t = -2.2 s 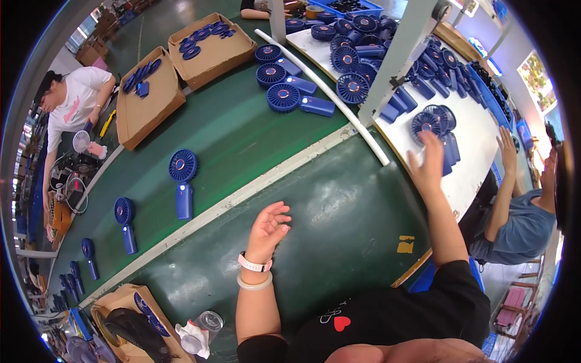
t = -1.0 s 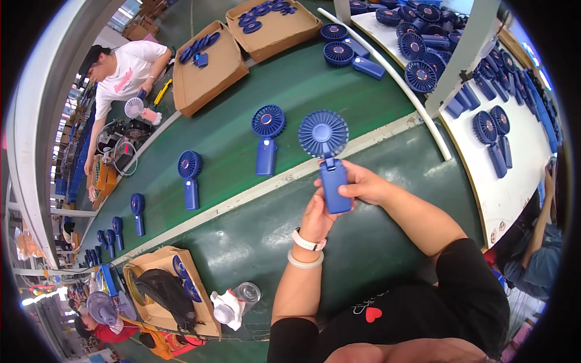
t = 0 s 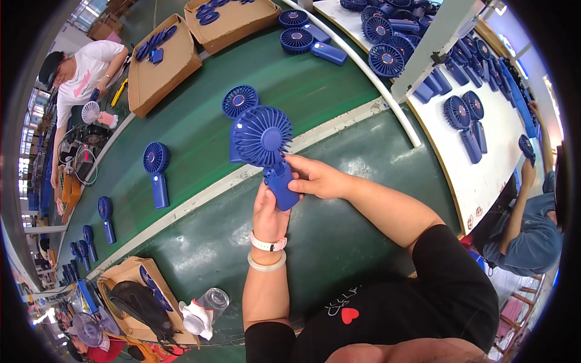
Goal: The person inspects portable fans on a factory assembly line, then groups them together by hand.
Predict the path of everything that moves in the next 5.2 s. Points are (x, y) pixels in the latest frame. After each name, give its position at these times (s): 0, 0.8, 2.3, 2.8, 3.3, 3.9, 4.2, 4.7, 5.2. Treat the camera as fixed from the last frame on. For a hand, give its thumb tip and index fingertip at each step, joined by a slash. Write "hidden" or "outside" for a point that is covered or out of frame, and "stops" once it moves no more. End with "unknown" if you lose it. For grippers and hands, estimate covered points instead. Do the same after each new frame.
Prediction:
blue handheld fan: (270, 152) (262, 173) (251, 180) (248, 174) (238, 175) (244, 173) (242, 176) (240, 181) (237, 180)
blue handheld fan: (238, 111) (238, 111) (238, 111) (238, 111) (317, 73) (281, 134) (285, 133) (284, 137) (284, 139)
left hand: (267, 188)/(278, 168) (285, 190)/(272, 169) (282, 190)/(263, 169) (280, 189)/(261, 171) (288, 192)/(260, 173) (289, 195)/(271, 179) (289, 198)/(277, 184) stops
right hand: (289, 187)/(274, 158) (293, 170)/(280, 157) (296, 174)/(283, 161) (294, 149)/(283, 141) (329, 98)/(341, 79) (320, 145)/(290, 151) (321, 142)/(289, 149) (318, 143)/(289, 154) (321, 136)/(289, 152)

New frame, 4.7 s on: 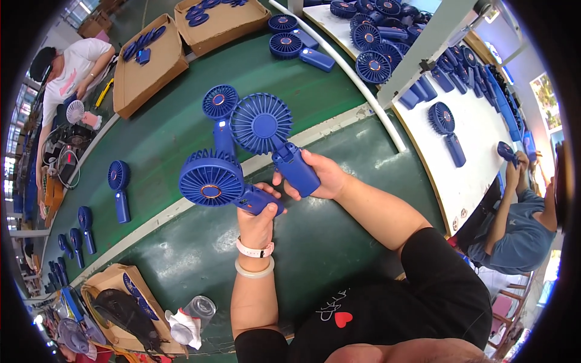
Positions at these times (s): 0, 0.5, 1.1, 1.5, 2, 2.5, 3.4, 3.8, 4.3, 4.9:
blue handheld fan: (272, 141) (268, 146) (276, 151) (271, 153) (279, 150) (279, 148) (243, 172) (227, 185) (225, 181) (235, 169)
blue handheld fan: (221, 114) (221, 114) (221, 114) (221, 114) (221, 114) (221, 114) (221, 114) (303, 75) (267, 145) (275, 139)
left hand: (276, 203)/(263, 189) (278, 204)/(262, 189) (278, 206)/(263, 189) (279, 212)/(265, 188) (279, 212)/(264, 184) (279, 212)/(264, 183) (261, 223)/(248, 178) (264, 223)/(248, 177) (263, 221)/(246, 177) (259, 223)/(244, 175)
right hand: (306, 148)/(276, 158) (308, 141)/(276, 157) (289, 168)/(276, 159) (284, 180)/(274, 160) (285, 178)/(278, 151) (287, 177)/(279, 151) (280, 163)/(271, 148) (318, 99)/(324, 80) (308, 153)/(284, 157) (313, 141)/(281, 157)

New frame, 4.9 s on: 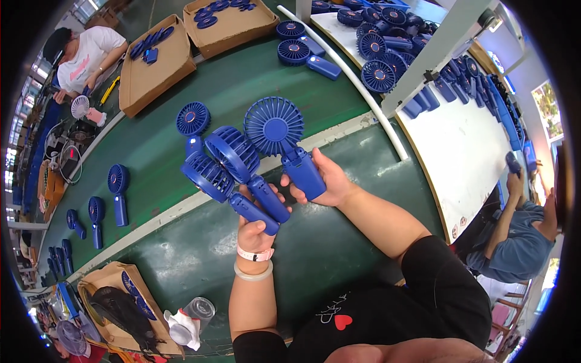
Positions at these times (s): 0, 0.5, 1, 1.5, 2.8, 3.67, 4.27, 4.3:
blue handheld fan: (225, 191) (224, 190) (225, 190) (225, 190) (224, 203) (286, 182) (309, 147) (309, 147)
blue handheld fan: (246, 170) (245, 170) (245, 169) (245, 170) (247, 179) (262, 156) (283, 155) (283, 155)
blue handheld fan: (283, 143) (291, 145) (292, 148) (293, 146) (287, 149) (254, 130) (268, 162) (269, 162)
left hand: (263, 226)/(249, 178) (265, 224)/(248, 179) (265, 226)/(249, 180) (269, 223)/(252, 176) (274, 230)/(261, 184) (307, 222)/(281, 184) (279, 205)/(265, 175) (279, 206)/(265, 175)
right hand: (318, 147)/(286, 162) (297, 170)/(288, 157) (293, 176)/(287, 156) (295, 177)/(288, 156) (291, 195)/(278, 164) (289, 221)/(275, 173) (328, 163)/(280, 173) (328, 162)/(280, 174)

